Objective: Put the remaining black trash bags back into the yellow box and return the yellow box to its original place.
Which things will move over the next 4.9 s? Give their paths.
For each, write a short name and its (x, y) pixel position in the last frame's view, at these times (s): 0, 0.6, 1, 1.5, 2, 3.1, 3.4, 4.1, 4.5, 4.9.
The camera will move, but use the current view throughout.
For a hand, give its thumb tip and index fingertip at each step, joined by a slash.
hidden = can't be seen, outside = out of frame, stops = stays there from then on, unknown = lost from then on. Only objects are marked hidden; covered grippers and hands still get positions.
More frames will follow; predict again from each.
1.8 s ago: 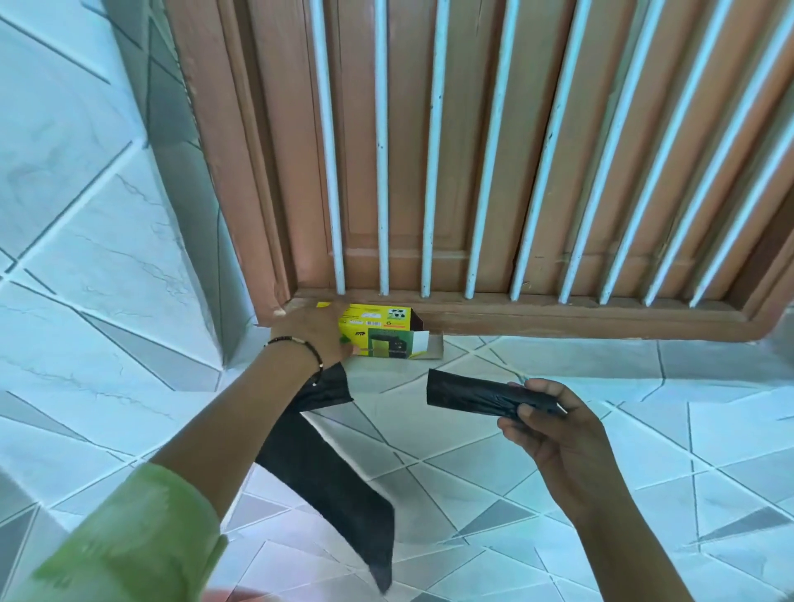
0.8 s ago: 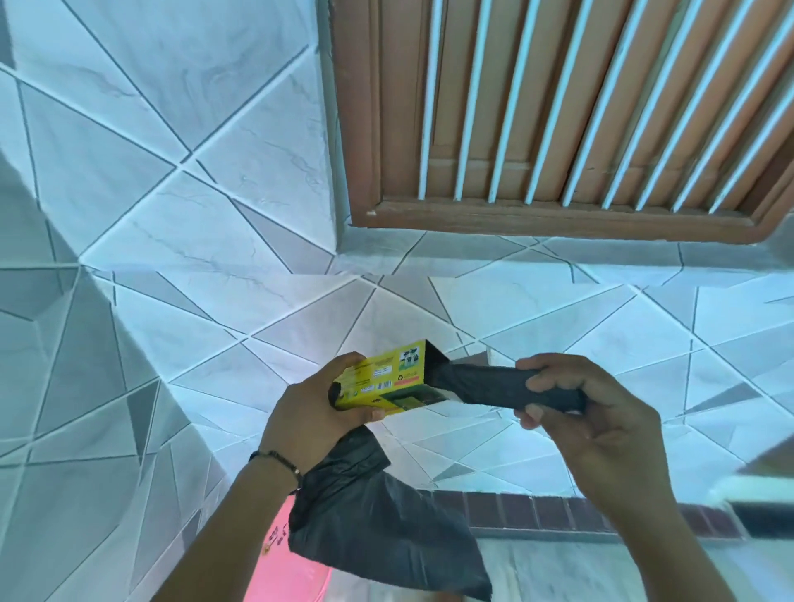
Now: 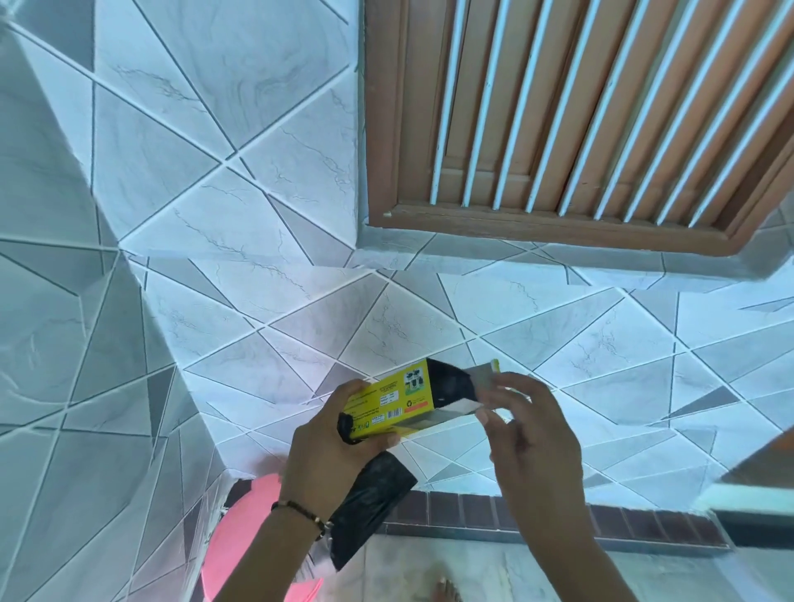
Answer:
yellow cardboard box: (392, 401) (431, 418) (450, 413) (450, 414) (441, 401) (467, 224) (462, 227) stops
single black trash bag: (368, 503) (393, 516) (406, 510) (400, 520) (400, 496) (450, 311) (448, 313) (447, 327) (455, 377) (446, 482)
left hand: (398, 436)/(372, 388) (430, 450)/(411, 400) (446, 445)/(430, 395) (443, 447)/(429, 398) (440, 433)/(421, 385) (454, 230)/(447, 208) (448, 229)/(436, 208) (415, 242)/(400, 234) (424, 308)/(402, 304) (453, 393)/(452, 393)
right hand: (481, 408)/(473, 394) (495, 413)/(518, 381) (504, 416)/(509, 382) (499, 417)/(499, 394) (483, 418)/(476, 378) (498, 253)/(495, 217) (487, 248)/(489, 221) (451, 316)/(442, 318) (461, 360)/(455, 363) (472, 462)/(469, 457)

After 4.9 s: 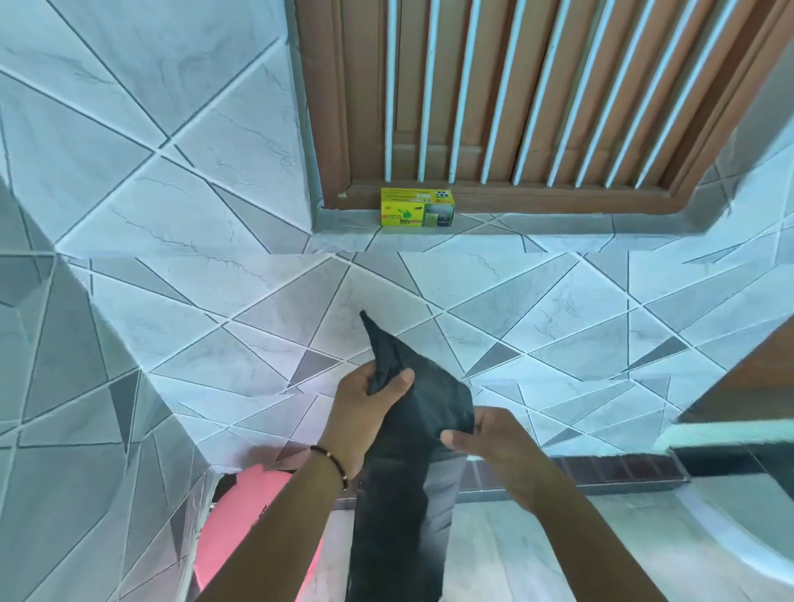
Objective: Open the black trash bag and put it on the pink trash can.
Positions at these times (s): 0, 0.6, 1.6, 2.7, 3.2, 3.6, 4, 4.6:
single black trash bag: (412, 453) (496, 538) (427, 571) (398, 535) (390, 562) (406, 600) (407, 601) outside
left hand: (413, 369)/(414, 369) (478, 468)/(472, 466) (418, 515)/(414, 500) (386, 508)/(386, 483) (378, 482)/(389, 484) (393, 507)/(390, 488) (407, 491)/(404, 494) (426, 528)/(421, 514)
right hand: (436, 432)/(433, 428) (499, 464)/(490, 458) (444, 504)/(434, 490) (430, 521)/(424, 528) (438, 537)/(447, 563) (454, 516)/(456, 536) (462, 526)/(436, 531) (436, 520)/(429, 535)

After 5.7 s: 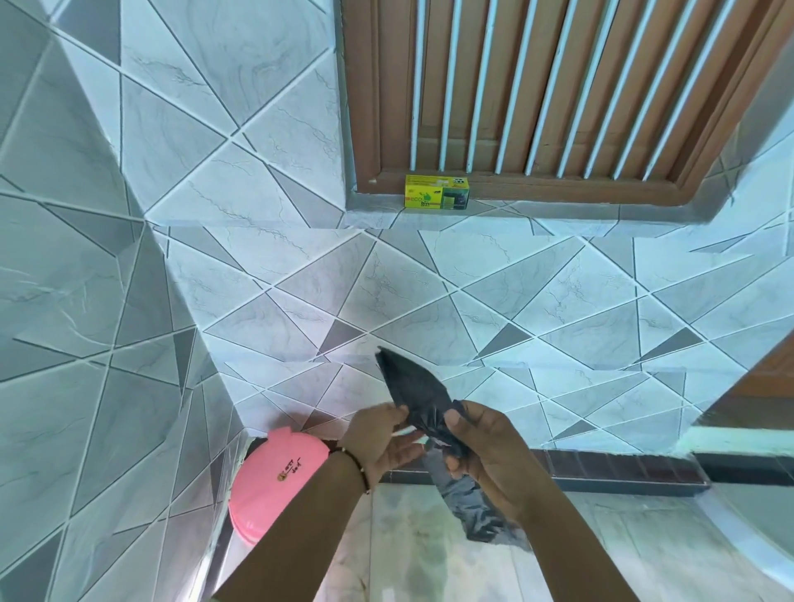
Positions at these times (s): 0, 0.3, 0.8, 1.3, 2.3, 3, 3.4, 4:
single black trash bag: (440, 441) (407, 453) (432, 452) (431, 435) (447, 463) (422, 420) (410, 447) (430, 434)
left hand: (410, 407)/(420, 413) (399, 385)/(398, 391) (437, 414)/(429, 410) (404, 406)/(393, 411) (445, 408)/(430, 423) (360, 356)/(363, 374) (389, 370)/(392, 384) (354, 425)/(371, 419)
right hand: (443, 415)/(438, 428) (448, 432)/(457, 452) (422, 406)/(421, 408) (461, 406)/(458, 415) (466, 403)/(484, 397) (510, 398)/(496, 395) (435, 442)/(427, 435) (525, 404)/(502, 388)

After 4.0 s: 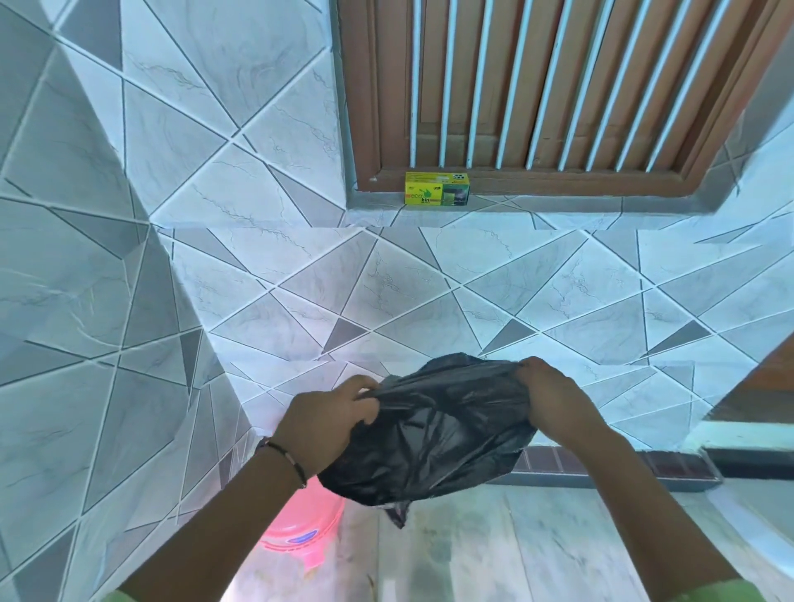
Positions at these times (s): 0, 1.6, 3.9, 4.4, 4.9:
single black trash bag: (432, 428) (426, 404) hidden hidden (310, 466)
left hand: (355, 420)/(372, 415) (276, 411)/(305, 386) unknown
right hand: (527, 398)/(504, 383) (581, 396)/(569, 391) unknown

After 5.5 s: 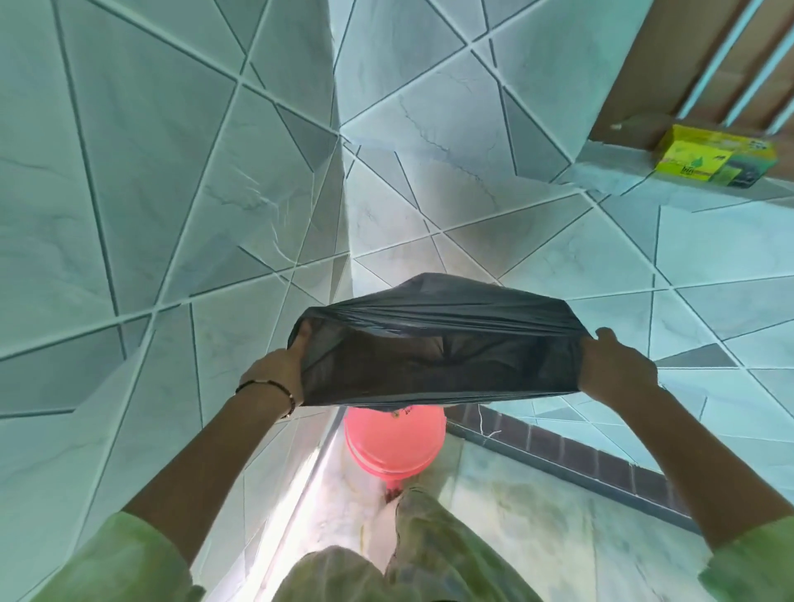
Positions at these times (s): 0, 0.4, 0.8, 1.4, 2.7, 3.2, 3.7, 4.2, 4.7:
single black trash bag: (437, 345) (421, 332) (419, 339) (400, 401) (390, 437) (387, 399) (375, 432) (378, 418) (383, 411)
left hand: (299, 384)/(306, 313) (293, 369)/(296, 301) (284, 370)/(297, 309) (301, 416)/(298, 401) unknown
right hand: (589, 369)/(581, 349) (560, 348)/(557, 333) (556, 340)/(549, 324) (495, 384)/(490, 375) (437, 469)/(437, 476) (434, 381)/(435, 373) (423, 420)/(404, 414) (426, 403)/(402, 396) (451, 418)/(433, 394)

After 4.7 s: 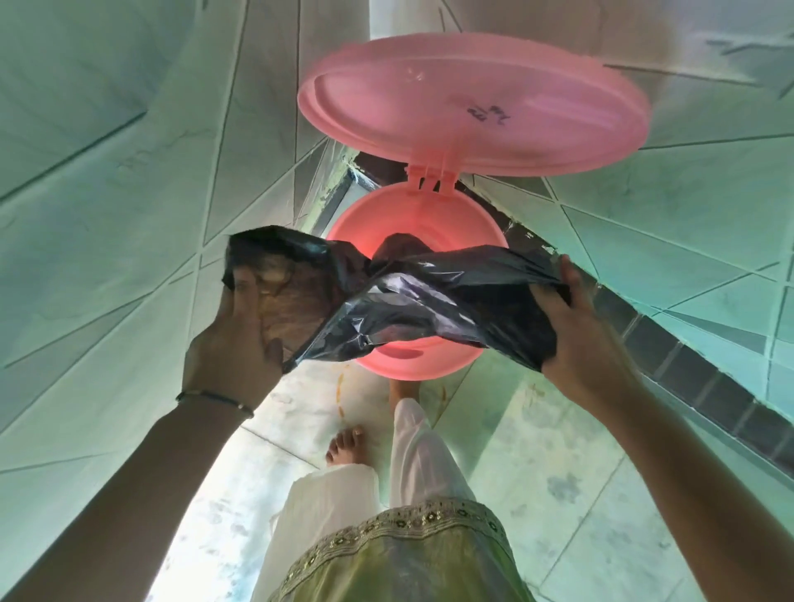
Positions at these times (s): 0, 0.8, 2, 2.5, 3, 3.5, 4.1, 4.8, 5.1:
single black trash bag: (397, 300) (404, 319) (409, 316) (417, 273) (414, 284) (414, 278) stops
left hand: (274, 343)/(241, 262) (324, 346)/(318, 346) (297, 296)/(288, 292) (351, 201)/(341, 187) unknown
right hand: (549, 353)/(525, 282) (511, 364)/(499, 333) (534, 311)/(525, 301) (519, 220)/(510, 200) (515, 286)/(497, 264) (498, 358)/(492, 330) (469, 368)/(466, 361) (480, 340)/(478, 331) (492, 321)/(487, 326)

